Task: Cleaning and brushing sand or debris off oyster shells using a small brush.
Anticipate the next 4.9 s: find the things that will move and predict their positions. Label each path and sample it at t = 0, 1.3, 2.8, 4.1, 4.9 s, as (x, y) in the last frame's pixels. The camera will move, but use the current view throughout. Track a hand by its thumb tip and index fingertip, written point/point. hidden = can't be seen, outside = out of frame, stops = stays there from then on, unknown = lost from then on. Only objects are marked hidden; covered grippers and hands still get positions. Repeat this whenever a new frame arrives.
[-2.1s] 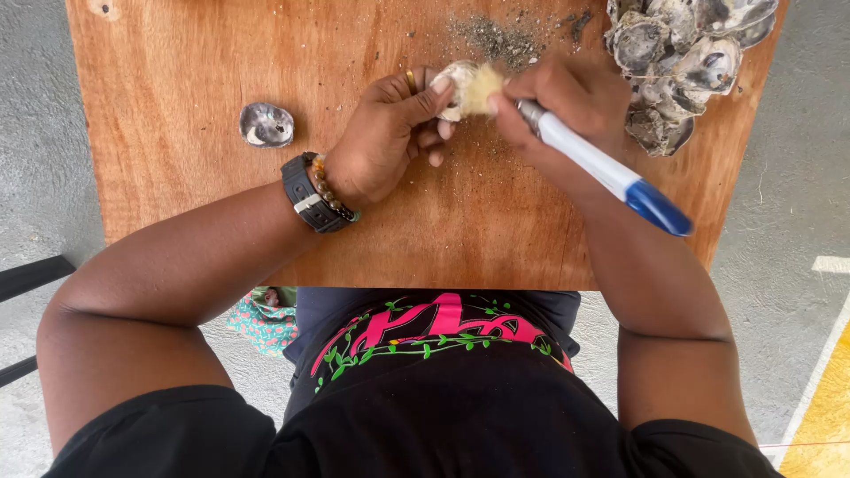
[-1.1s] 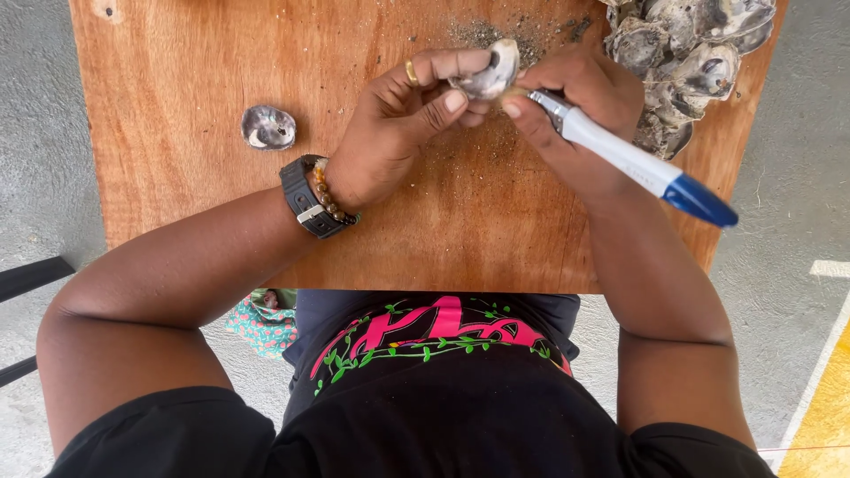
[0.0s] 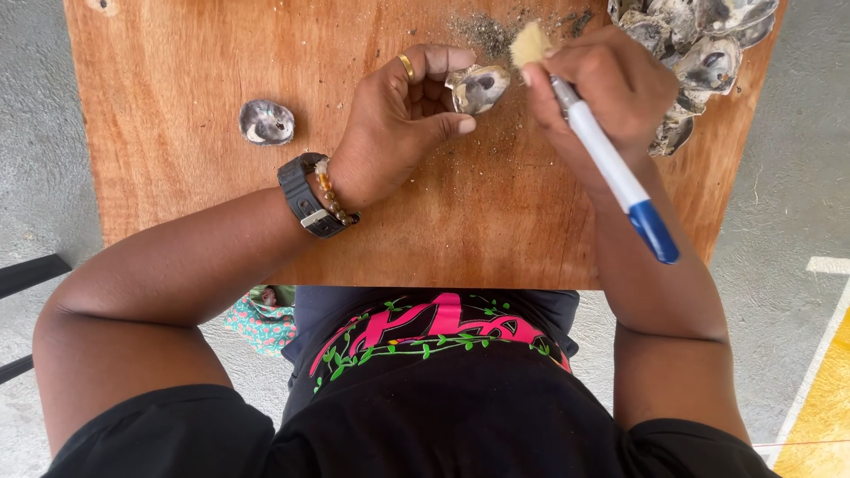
paintbrush with white and blue handle: (598, 143) (661, 115) (585, 172) (609, 168) (645, 153)
whitish oyster shell: (478, 89) (478, 87) (458, 93) (485, 89) (471, 87)
left hand: (470, 123)/(470, 61) (472, 125)/(459, 32) (434, 62)/(453, 104) (456, 85)/(461, 123) (441, 72)/(458, 105)
right hand: (526, 55)/(555, 74) (572, 31)/(596, 40) (478, 116)/(511, 108) (493, 127)/(519, 117) (531, 105)/(554, 92)

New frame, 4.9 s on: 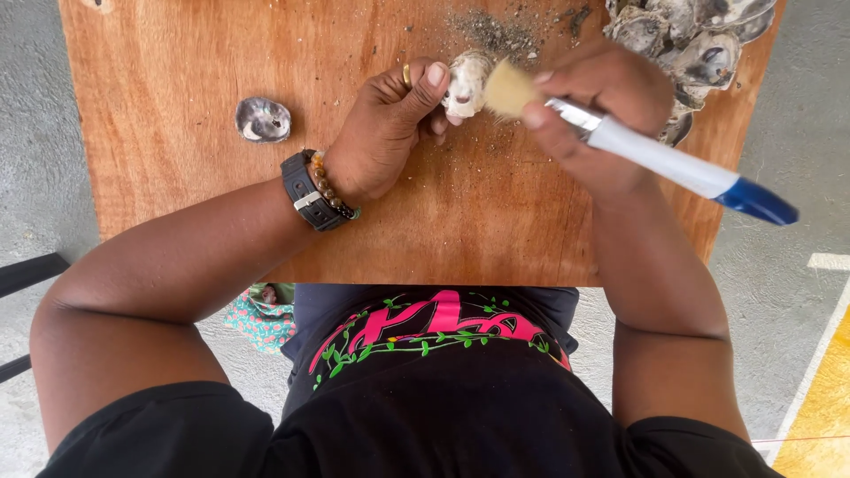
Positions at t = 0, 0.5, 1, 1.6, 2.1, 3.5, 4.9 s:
paintbrush with white and blue handle: (640, 150) (598, 167) (553, 151) (567, 149) (579, 148) (606, 159) (578, 169)
whitish oyster shell: (466, 85) (467, 84) (468, 96) (450, 69) (455, 97) (465, 75) (463, 74)
left hand: (436, 70)/(453, 104) (436, 69)/(452, 101) (452, 90)/(454, 107) (436, 88)/(434, 81) (452, 111)/(442, 106) (438, 94)/(439, 90) (437, 98)/(449, 94)
right hand: (526, 103)/(549, 90) (490, 122)/(514, 113) (472, 88)/(509, 80) (482, 83)/(522, 85) (479, 93)/(514, 90) (498, 103)/(529, 97) (501, 86)/(533, 95)

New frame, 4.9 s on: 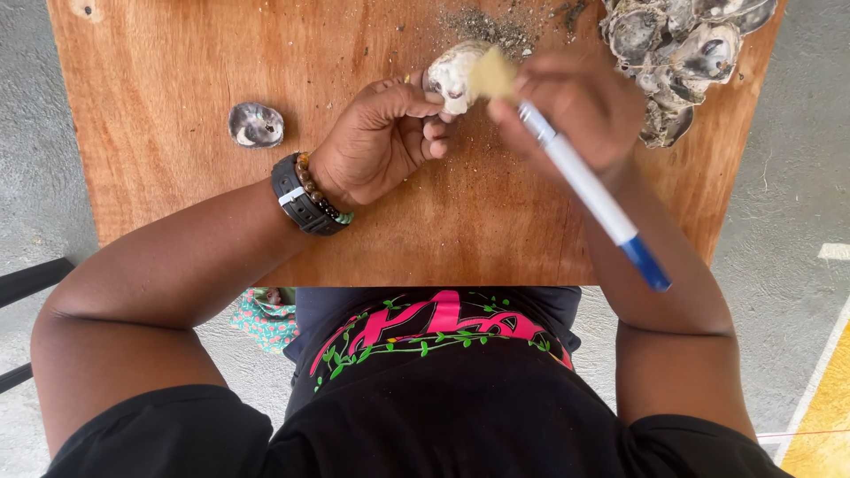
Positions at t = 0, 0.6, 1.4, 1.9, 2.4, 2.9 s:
paintbrush with white and blue handle: (574, 169) (625, 150) (614, 142) (622, 147) (615, 165) (605, 176)
right hand: (494, 87)/(526, 95) (540, 66)/(571, 66) (535, 53)/(563, 64) (542, 61)/(565, 62) (535, 93)/(562, 87) (518, 115)/(545, 106)

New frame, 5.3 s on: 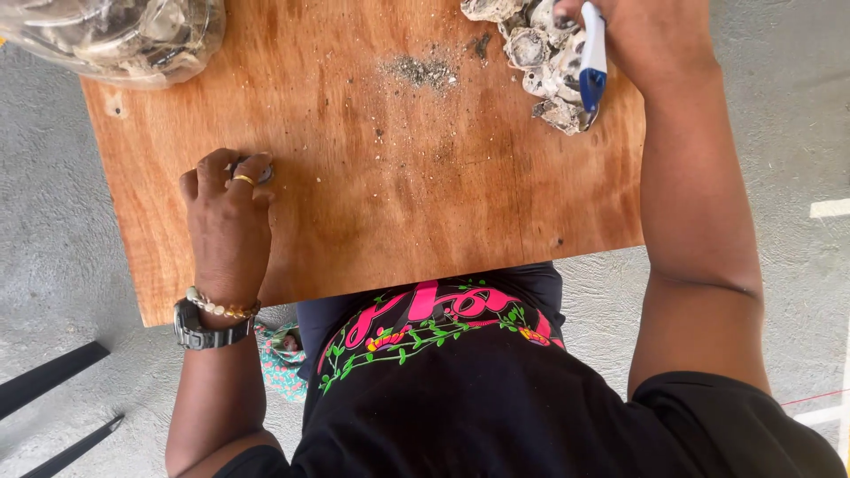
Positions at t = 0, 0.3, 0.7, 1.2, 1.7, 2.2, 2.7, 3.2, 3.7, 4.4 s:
paintbrush with white and blue handle: hidden hidden (550, 137) (572, 110) (541, 140) (541, 188) (565, 153) (576, 144) (576, 140) (570, 139)
small dark grey oyster shell: (256, 171) (291, 167) (396, 116) (412, 129) (399, 125) (402, 133) (414, 146) (414, 149) (417, 152) (416, 141)
left hand: (262, 198)/(263, 159) (302, 184)/(287, 145) (360, 98)/(419, 101) (383, 120)/(424, 123) (373, 123)/(422, 97) (379, 126)/(425, 113) (389, 141)/(434, 131) (391, 140)/(430, 138) (392, 148)/(435, 124) (391, 139)/(432, 135)

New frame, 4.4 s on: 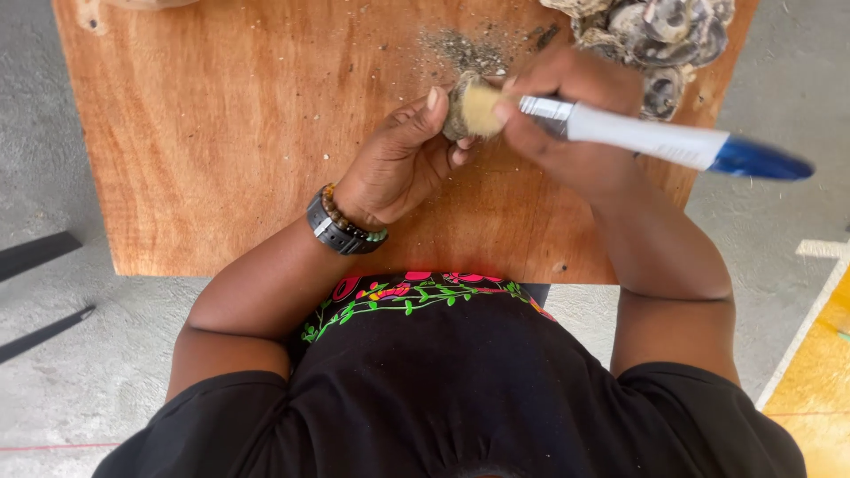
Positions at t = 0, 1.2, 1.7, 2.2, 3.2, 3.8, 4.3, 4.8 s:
paintbrush with white and blue handle: (635, 135) (594, 156) (639, 158) (613, 185) (587, 199) (571, 199) (580, 218) (627, 204)
small dark grey oyster shell: (464, 106) (456, 100) (462, 107) (460, 115) (462, 112) (461, 116) (460, 117) (445, 109)
left hand: (433, 99)/(474, 104) (431, 86)/(481, 74) (432, 98)/(473, 99) (430, 96)/(478, 95) (431, 100)/(478, 88) (436, 108)/(479, 93) (436, 111)/(476, 89) (419, 94)/(470, 87)
right hand: (494, 113)/(513, 103) (471, 154)/(487, 132) (492, 132)/(510, 126) (483, 127)/(506, 121) (494, 114)/(516, 117) (496, 108)/(522, 119) (494, 118)/(522, 128) (534, 117)/(563, 112)

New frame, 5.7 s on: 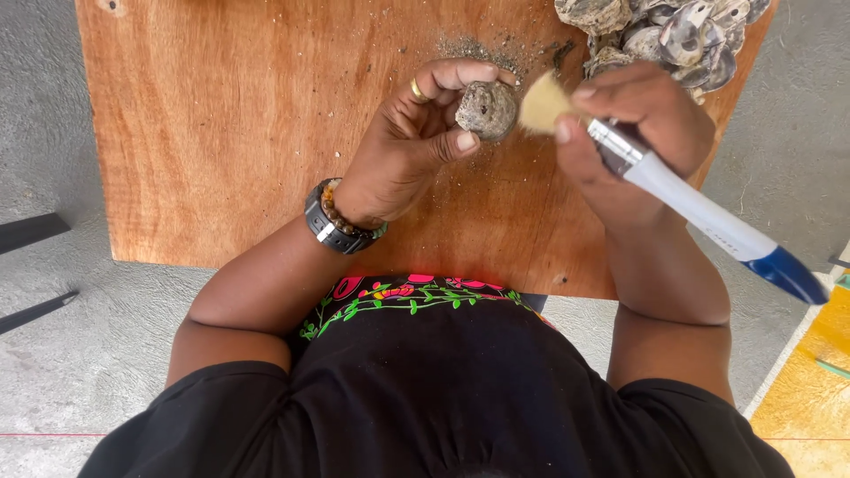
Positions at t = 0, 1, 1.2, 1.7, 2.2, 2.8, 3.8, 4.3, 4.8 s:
paintbrush with white and blue handle: (671, 190) (657, 175) (656, 202) (642, 161) (613, 195) (617, 177) (595, 214) (594, 183) (608, 202)
small dark grey oyster shell: (487, 110) (489, 113) (492, 115) (494, 116) (475, 79) (483, 116) (490, 110) (484, 124) (491, 129)
left hand: (477, 143)/(483, 85) (479, 147)/(486, 89) (483, 147)/(491, 87) (484, 147)/(490, 90) (441, 85)/(459, 66) (462, 105)/(498, 65) (455, 99)/(501, 82) (458, 108)/(503, 91) (463, 109)/(508, 92)
right hand: (551, 110)/(577, 109) (547, 103)/(574, 104) (534, 128)/(561, 125) (549, 87)/(580, 92) (516, 122)/(553, 111) (512, 108)/(548, 102) (491, 140)/(518, 141) (509, 105)/(543, 114) (515, 110)/(544, 121)

